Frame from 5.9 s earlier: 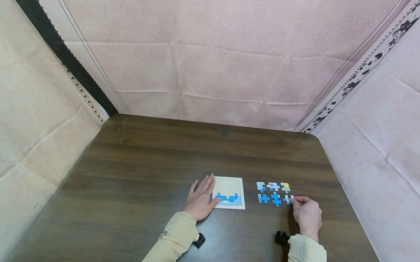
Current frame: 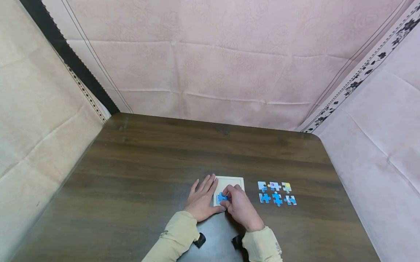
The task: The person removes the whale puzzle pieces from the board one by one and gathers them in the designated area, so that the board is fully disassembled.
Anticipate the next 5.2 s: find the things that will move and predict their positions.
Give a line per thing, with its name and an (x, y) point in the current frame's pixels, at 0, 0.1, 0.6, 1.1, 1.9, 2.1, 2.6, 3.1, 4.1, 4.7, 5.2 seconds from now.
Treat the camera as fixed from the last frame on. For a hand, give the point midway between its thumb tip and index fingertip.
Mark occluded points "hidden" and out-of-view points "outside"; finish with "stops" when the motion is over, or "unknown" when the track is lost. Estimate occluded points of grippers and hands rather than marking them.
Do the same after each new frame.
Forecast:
blue corner puzzle piece: (221, 198) (221, 198) (221, 198) (221, 198) (242, 195) (256, 196) (268, 209) stops
right hand: (220, 200) (220, 200) (222, 199) (222, 199) (243, 193) (256, 195) (271, 208) (270, 209) (268, 210) (265, 203) (240, 195)

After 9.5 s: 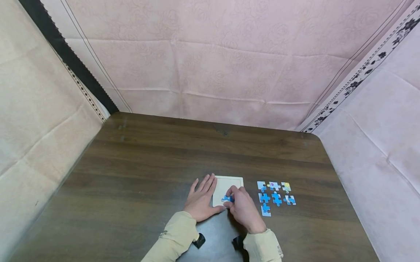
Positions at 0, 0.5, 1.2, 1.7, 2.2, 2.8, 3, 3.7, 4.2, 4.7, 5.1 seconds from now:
blue whale-belly puzzle piece: (228, 199) (228, 199) (228, 199) (228, 199) (228, 198) (238, 197) (255, 199) (281, 213) stops
right hand: (225, 201) (225, 201) (225, 201) (224, 201) (224, 199) (239, 196) (255, 196) (283, 208) stops

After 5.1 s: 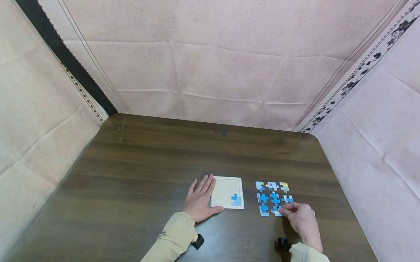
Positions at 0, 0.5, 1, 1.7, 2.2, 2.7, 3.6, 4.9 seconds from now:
right hand: (280, 210) (280, 211) (280, 205) (246, 194) (231, 200) stops

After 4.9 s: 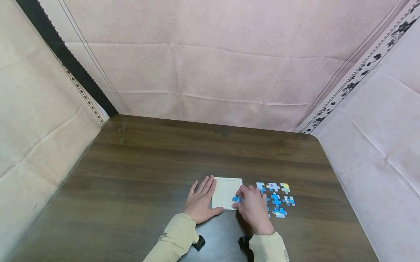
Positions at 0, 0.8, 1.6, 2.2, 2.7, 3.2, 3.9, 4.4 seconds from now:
light blue corner puzzle piece: (236, 200) (235, 199) (234, 199) (233, 199) (240, 198) (267, 197) (293, 210) (293, 213)
right hand: (232, 202) (231, 201) (230, 199) (230, 197) (241, 198) (269, 196) (296, 208) (295, 212)

